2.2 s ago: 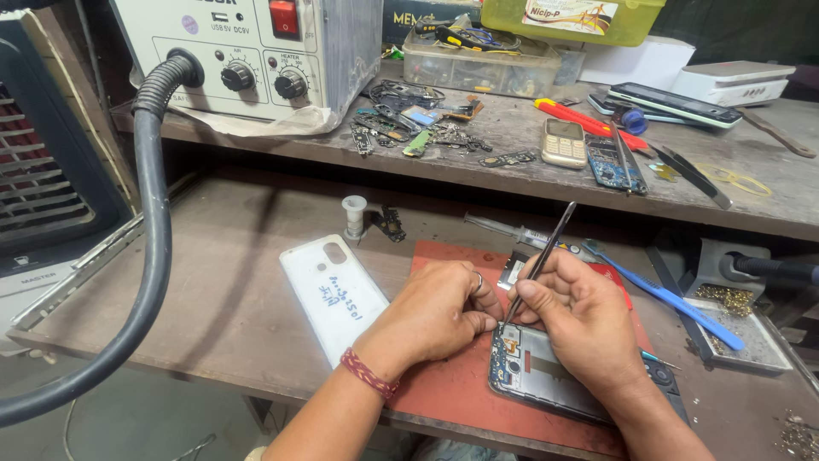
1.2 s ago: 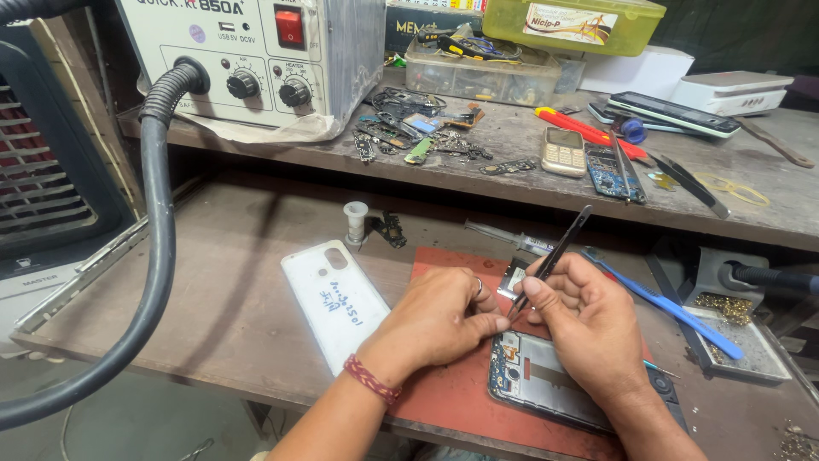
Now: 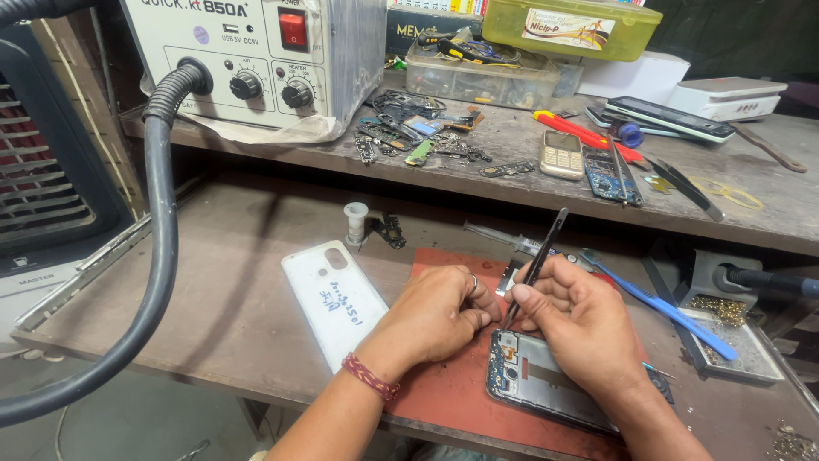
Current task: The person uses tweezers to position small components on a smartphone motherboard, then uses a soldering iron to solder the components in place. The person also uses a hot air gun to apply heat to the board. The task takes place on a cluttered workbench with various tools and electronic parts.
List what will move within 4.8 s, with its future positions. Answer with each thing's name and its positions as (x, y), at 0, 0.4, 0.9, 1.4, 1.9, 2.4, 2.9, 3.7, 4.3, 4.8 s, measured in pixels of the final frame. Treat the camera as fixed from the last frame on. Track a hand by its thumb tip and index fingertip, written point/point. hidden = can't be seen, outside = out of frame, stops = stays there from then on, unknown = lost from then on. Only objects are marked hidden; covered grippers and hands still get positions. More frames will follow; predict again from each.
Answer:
black metal tweezers: (536, 266) (538, 271) (530, 286) (534, 295) (549, 298) (538, 305) stops
small dark blue circuit board: (496, 365) (496, 365) (496, 365) (496, 365) (496, 365) (496, 365) (496, 365) (502, 381) (502, 373) (501, 372)
left hand: (486, 317)/(489, 315) (482, 338)/(489, 330) (489, 323)/(497, 311) (486, 368)/(495, 346) (482, 390)/(510, 363) (477, 393)/(511, 377) (483, 384)/(508, 378) (497, 381)/(504, 370) (502, 385)/(512, 354) (499, 360)/(508, 353)
right hand: (515, 292)/(512, 286) (520, 300)/(515, 291) (516, 318)/(504, 311) (521, 321)/(514, 316) (535, 314)/(527, 313) (528, 326)/(519, 321) (526, 324)/(515, 316) (529, 325)/(516, 315) (530, 325)/(515, 314) (531, 322)/(516, 308)

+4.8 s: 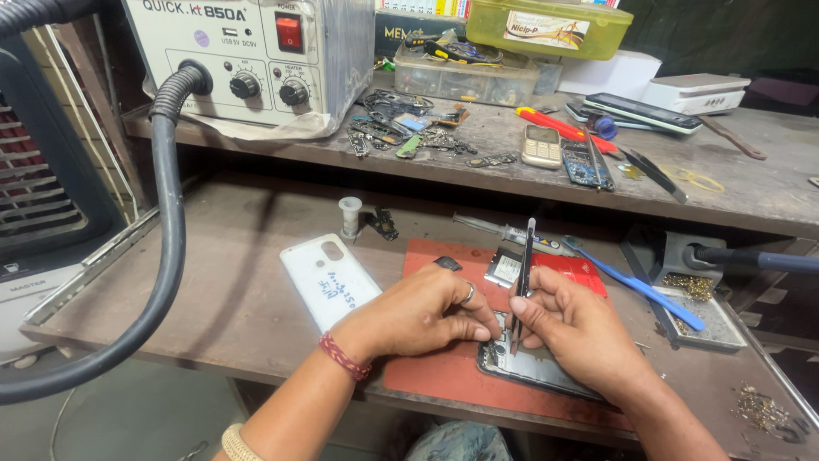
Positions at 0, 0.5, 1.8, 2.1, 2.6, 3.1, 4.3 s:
small dark blue circuit board: (489, 350) (488, 346) (489, 347) (487, 348) (489, 333) (490, 331) (487, 322)
left hand: (485, 337)/(494, 330) (478, 327)/(489, 313) (473, 341)/(495, 323) (476, 335)/(492, 325) (476, 329)/(497, 324) stops

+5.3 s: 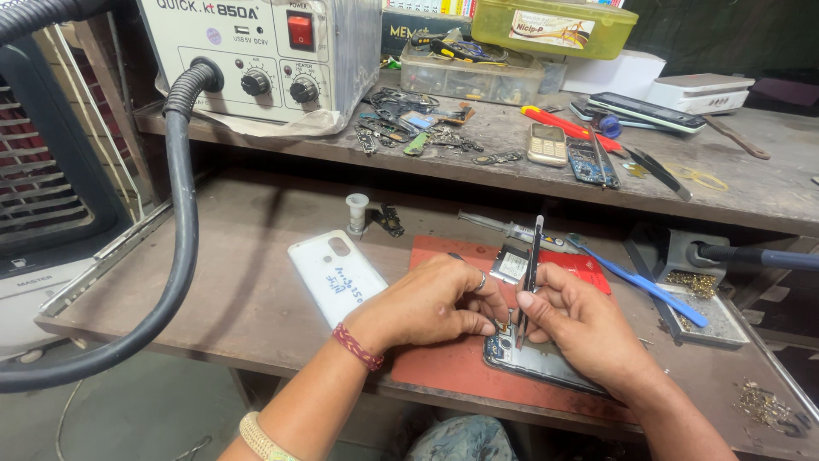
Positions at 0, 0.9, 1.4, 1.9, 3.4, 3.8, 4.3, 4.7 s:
left hand: (489, 334)/(498, 317) (481, 333)/(497, 334) (488, 338)/(495, 330) (494, 337)/(496, 328) (484, 329)/(499, 324) (475, 330)/(503, 333) stops

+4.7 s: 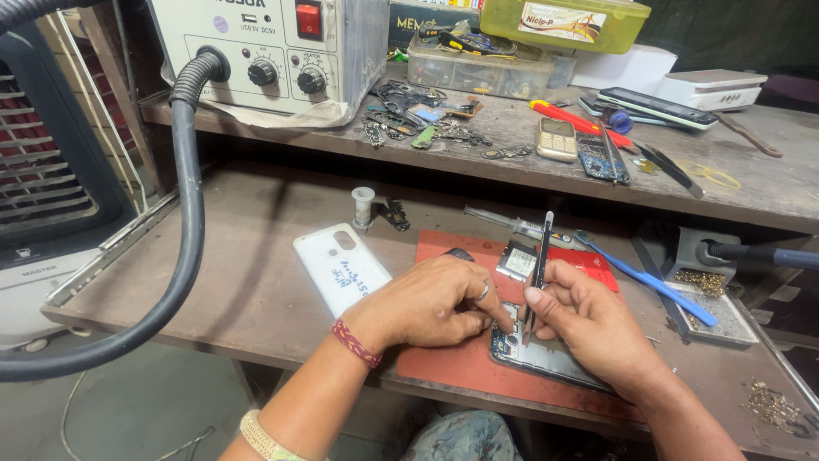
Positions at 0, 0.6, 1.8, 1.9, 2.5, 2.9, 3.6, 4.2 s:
black metal tweezers: (537, 277) (537, 275) (538, 265) (523, 263) (509, 278) (509, 278) (513, 278) (526, 278)
left hand: (480, 326)/(508, 330) (483, 330)/(505, 327) (485, 331)/(492, 310) (483, 335)/(492, 310) (482, 335)/(484, 312) (482, 345)/(480, 312) (480, 341)/(484, 315) (486, 342)/(490, 313)
right hand: (529, 292)/(515, 286) (529, 294)/(514, 281) (527, 286)/(516, 279) (513, 289)/(502, 281) (500, 301)/(491, 290) (500, 305)/(489, 293) (504, 306)/(496, 300) (512, 303)/(502, 295)

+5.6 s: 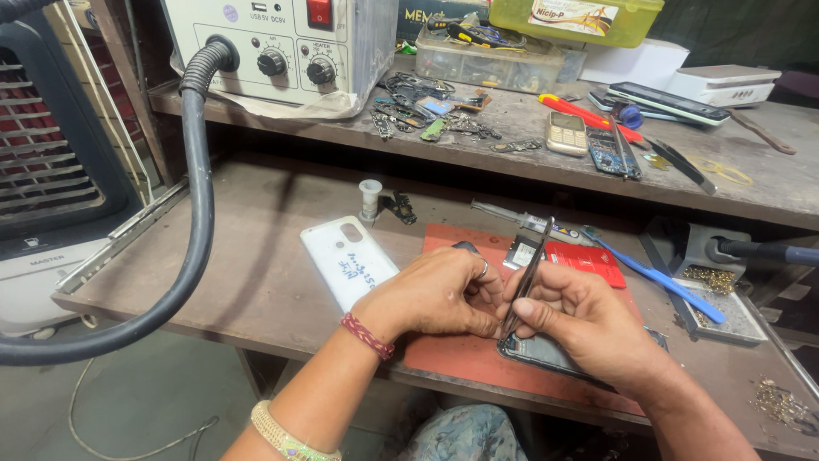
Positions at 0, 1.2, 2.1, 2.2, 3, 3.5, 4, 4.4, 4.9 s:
black metal tweezers: (527, 279) (535, 265) (555, 249) (555, 249) (551, 241) (556, 240) (561, 241) (564, 243) (567, 247)
left hand: (494, 335)/(492, 309) (499, 328)/(496, 310) (495, 280)/(508, 276) (497, 279)/(509, 275) (492, 289)/(495, 285) (496, 293)/(496, 287) stops
right hand: (518, 306)/(507, 299) (524, 293)/(508, 290) (546, 271)/(536, 263) (543, 273)/(534, 265) (534, 264)/(528, 260) (539, 264)/(534, 260) (542, 260)/(542, 266) stops

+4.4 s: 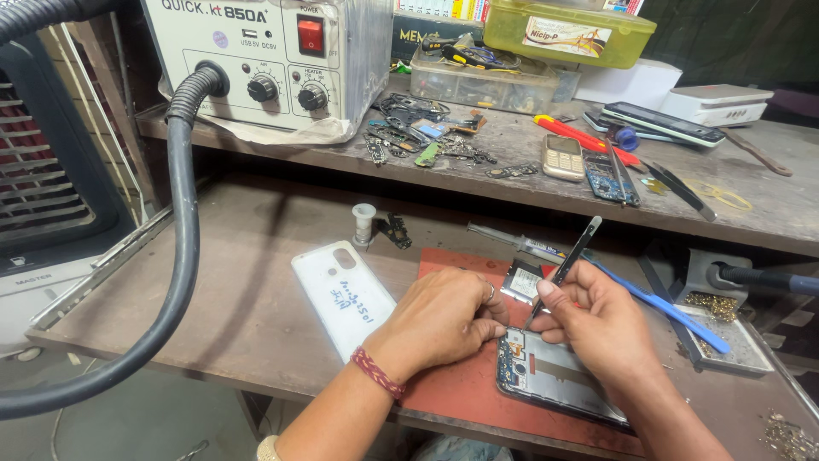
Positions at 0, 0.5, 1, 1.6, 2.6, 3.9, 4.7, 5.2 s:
black metal tweezers: (563, 271) (567, 275) (573, 288) (564, 318) (570, 330) (574, 326) (585, 318) (556, 317)
left hand: (497, 331)/(497, 322) (496, 330)/(498, 320) (510, 348)/(517, 326) (512, 393)/(520, 341) (510, 406)/(518, 348) (506, 412)/(518, 346) (509, 384)/(520, 342) (504, 383)/(519, 341)
right hand: (541, 287)/(537, 288) (546, 286)/(542, 291) (555, 301)/(549, 306) (547, 343)/(539, 331) (546, 355)/(546, 344) (547, 346)/(547, 343) (563, 336)/(551, 324) (535, 342)/(528, 324)

